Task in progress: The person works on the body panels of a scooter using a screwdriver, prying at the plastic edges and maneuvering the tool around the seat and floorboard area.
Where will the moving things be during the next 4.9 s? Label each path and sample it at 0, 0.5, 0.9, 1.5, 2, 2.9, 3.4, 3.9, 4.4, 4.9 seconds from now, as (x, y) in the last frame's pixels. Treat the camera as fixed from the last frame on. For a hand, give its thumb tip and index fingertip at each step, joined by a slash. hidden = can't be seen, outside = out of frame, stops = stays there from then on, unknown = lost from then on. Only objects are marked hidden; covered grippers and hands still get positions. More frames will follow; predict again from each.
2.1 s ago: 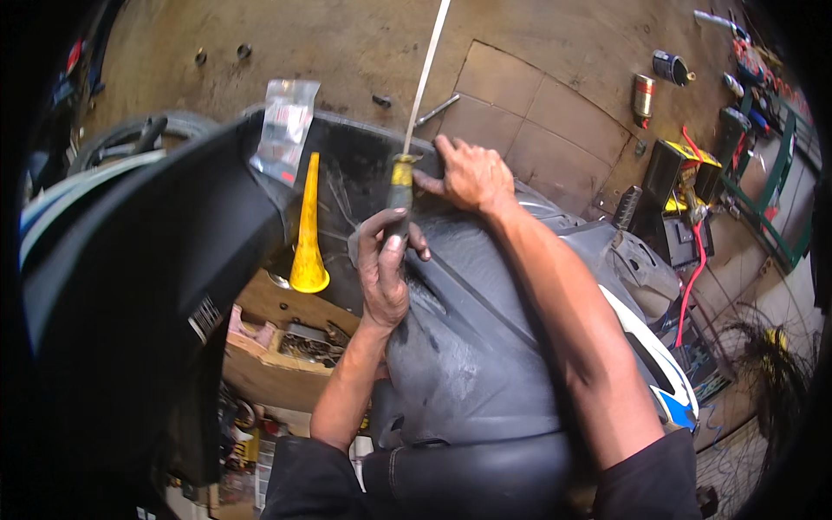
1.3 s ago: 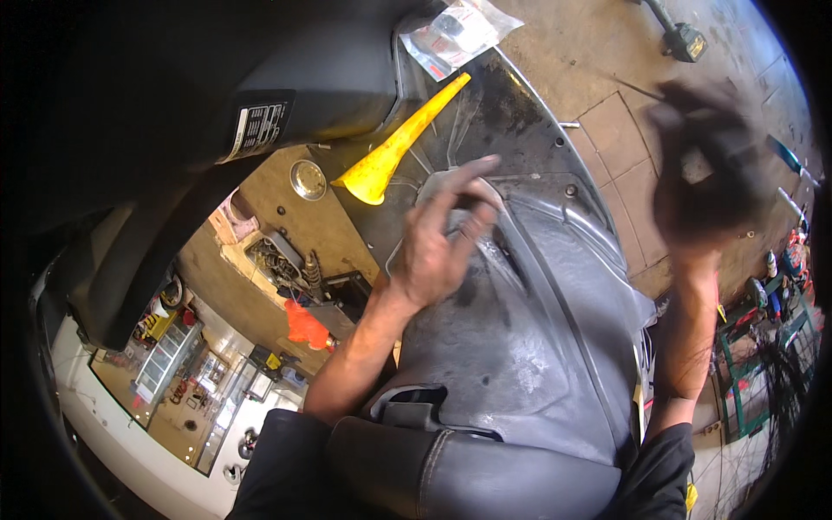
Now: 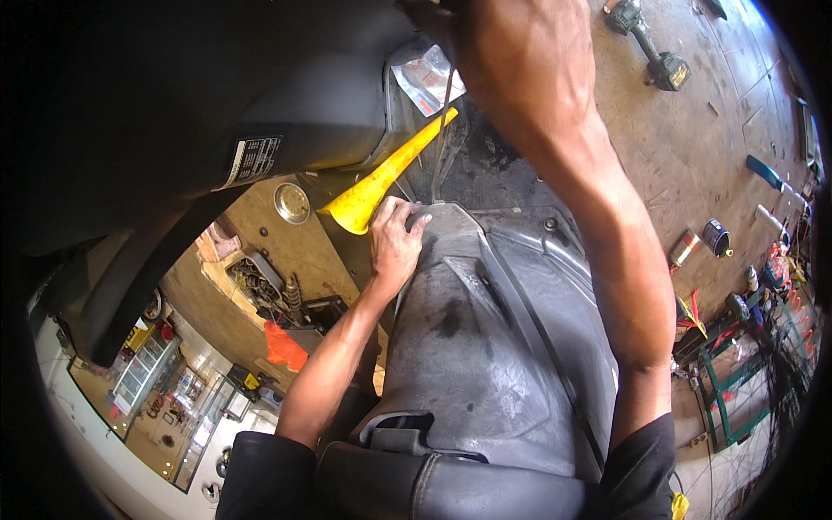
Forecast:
long screwdriver with dark and yellow handle: (451, 75) (563, 247) (555, 326) (620, 221) (601, 156) (561, 314) (586, 303) (601, 262) (594, 286) (595, 259)
right hand: outside (554, 245)/(576, 266) (566, 338)/(588, 357) (627, 194)/(655, 216) (623, 97)/(631, 114) (580, 339)/(605, 358) (640, 438)/(629, 322) (648, 315)/(663, 234) (654, 333)/(623, 288) (649, 300)/(636, 258)

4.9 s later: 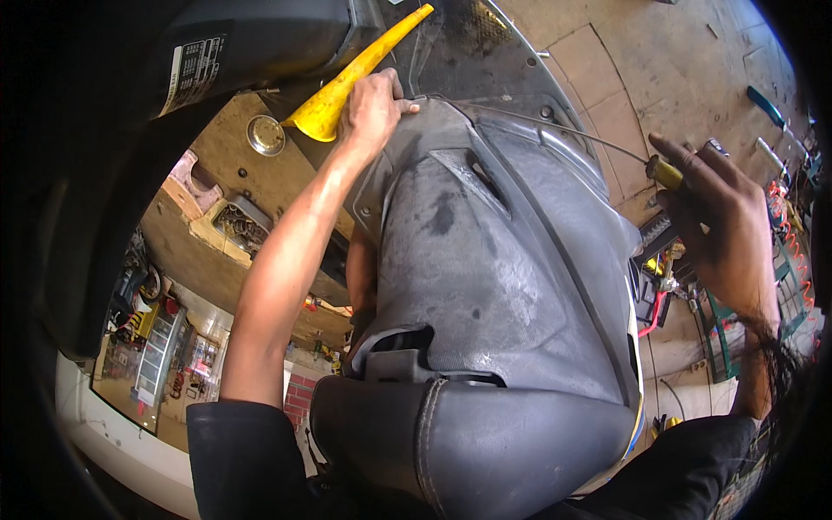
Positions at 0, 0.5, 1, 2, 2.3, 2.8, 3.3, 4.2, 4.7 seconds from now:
long screwdriver with dark and yellow handle: (611, 146) (633, 52) (607, 151) (611, 155) (615, 54) outside outside (542, 163) (554, 41)
left hand: (418, 107)/(395, 99) (391, 120)/(392, 108) (390, 141)/(378, 132) (407, 114)/(401, 105) (414, 112)/(405, 102) (406, 113)/(401, 105) (398, 112)/(395, 107) (417, 116)/(399, 106) (408, 118)/(399, 109)
right hand: (675, 198)/(659, 147) (671, 69)/(665, 64) (665, 192)/(658, 170) (683, 205)/(686, 170) unknown

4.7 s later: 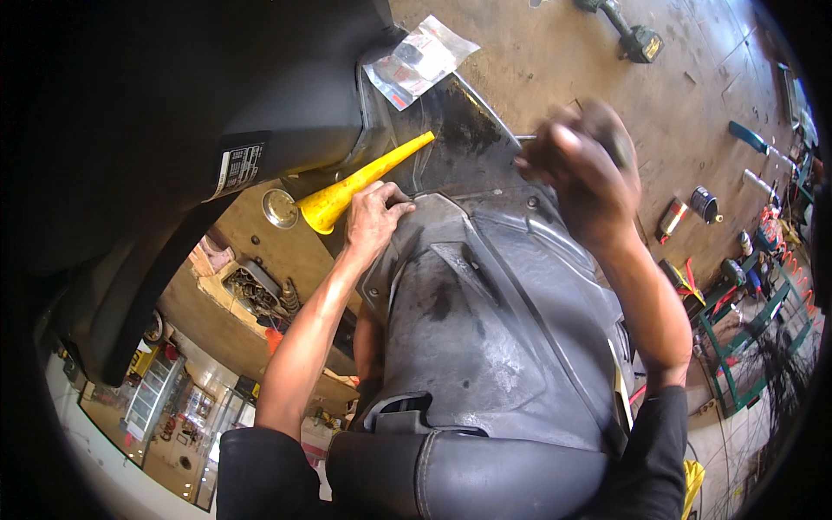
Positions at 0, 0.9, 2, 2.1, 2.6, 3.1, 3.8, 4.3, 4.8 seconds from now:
long screwdriver with dark and yellow handle: (524, 161) (546, 162) (554, 206) (548, 205) (549, 204) (532, 221) (540, 203) stops
left hand: (411, 209)/(404, 201) (406, 199)/(401, 194) (418, 199)/(400, 193) (418, 200)/(399, 192) (419, 197)/(398, 189) stops
right hand: (559, 135)/(574, 148) (586, 134)/(603, 152) (627, 240)/(609, 224) (619, 241)/(603, 224) (617, 221)/(603, 203) (579, 255)/(567, 237) (585, 221)/(579, 208) (581, 229)/(571, 221) (581, 221)/(575, 214)

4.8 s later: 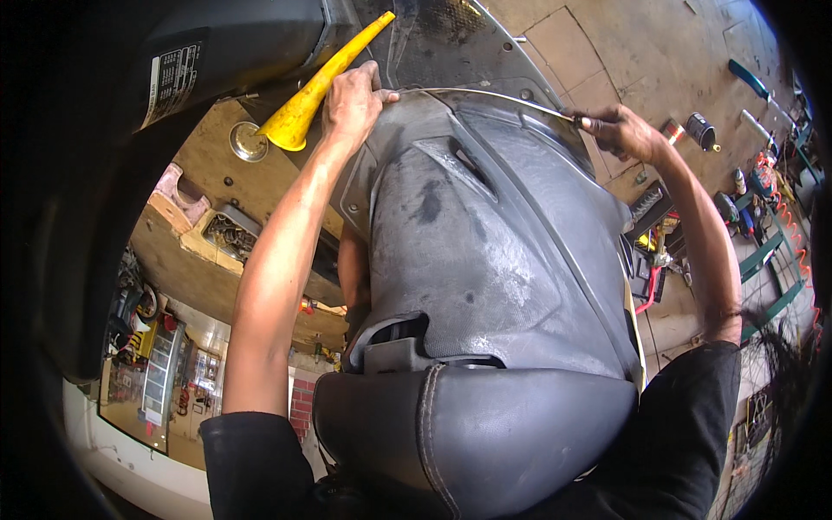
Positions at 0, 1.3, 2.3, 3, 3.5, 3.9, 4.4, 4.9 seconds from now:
long screwdriver with dark and yellow handle: (533, 105) (479, 10) hidden (504, 191) (489, 211) (488, 235) (492, 257) (498, 241)
left hand: (394, 95)/(370, 92) (396, 94)/(369, 93) (404, 89)/(378, 89) (387, 123)/(380, 119) (387, 128)/(379, 119) (481, 277)/(510, 230) (506, 285)/(489, 246) (529, 203)/(485, 213)
right hand: (579, 121)/(570, 115) outside outside (609, 379)/(618, 360) (526, 411)/(570, 427) (520, 394)/(543, 429) (518, 395)/(535, 421) (488, 362)/(534, 392)

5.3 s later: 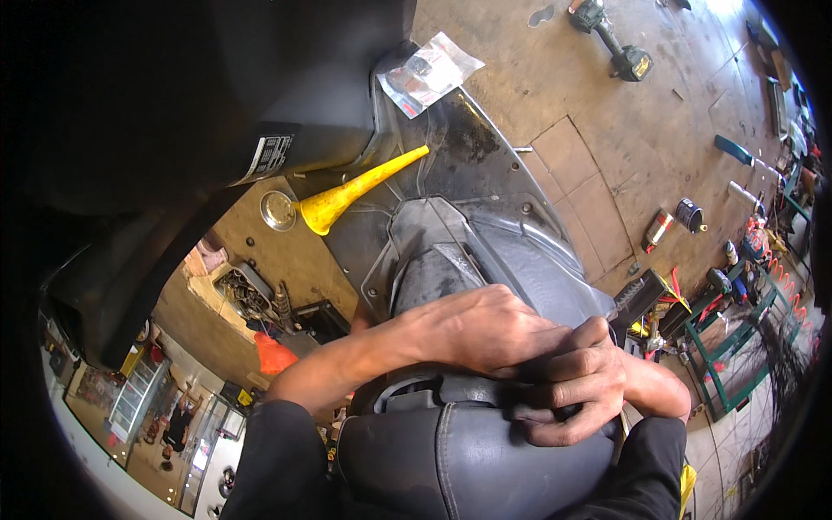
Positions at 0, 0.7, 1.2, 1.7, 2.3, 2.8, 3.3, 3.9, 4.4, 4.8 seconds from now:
long screwdriver with dark and yellow handle: (501, 318) (503, 311) (504, 312) (504, 314) (476, 280) (453, 326) (437, 338) (606, 109) (473, 78) (436, 59)
left hand: (533, 354)/(536, 344) (545, 352)/(532, 349) (544, 352)/(532, 348) (542, 352)/(533, 348) (512, 362)/(492, 346) (500, 369)/(466, 365) (466, 398)/(424, 390) (386, 223)/(390, 198) (395, 244)/(390, 226) (396, 240)/(392, 227)
right hand: (532, 396)/(531, 421) (535, 403)/(539, 429) (534, 403)/(540, 429) (532, 409)/(539, 430) (504, 426)/(477, 417) (309, 454)/(265, 409) outside (674, 80)/(693, 39) outside outside

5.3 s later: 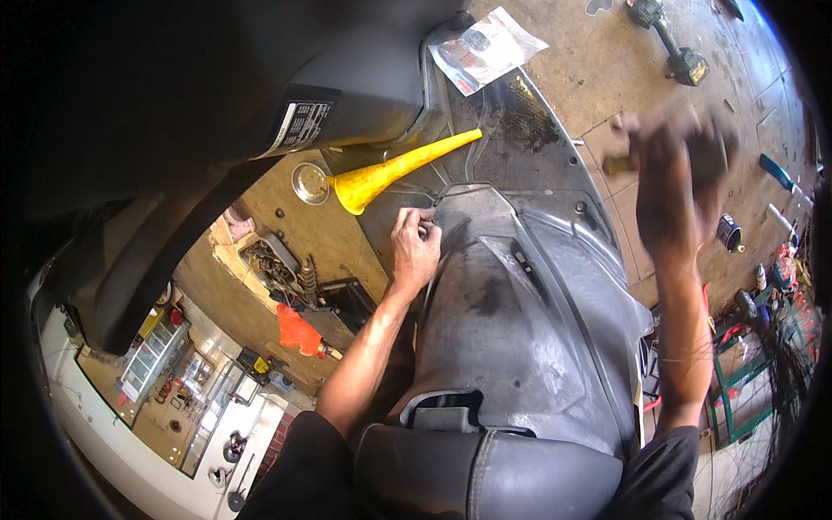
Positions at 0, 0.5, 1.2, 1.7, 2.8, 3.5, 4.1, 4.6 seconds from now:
long screwdriver with dark and yellow handle: (598, 166) (552, 63) (478, 89) (468, 93) (574, 236) (577, 252) (570, 230) (579, 216)
left hand: (433, 226)/(431, 214) (427, 223)/(426, 211) (428, 226)/(428, 211) (428, 229)/(430, 210) (441, 208)/(425, 210) (447, 210)/(417, 211) stops
right hand: (667, 145)/(689, 106) outside outside outside (643, 279)/(679, 270) (623, 297)/(648, 317) (621, 267)/(616, 238) (637, 240)/(625, 215)

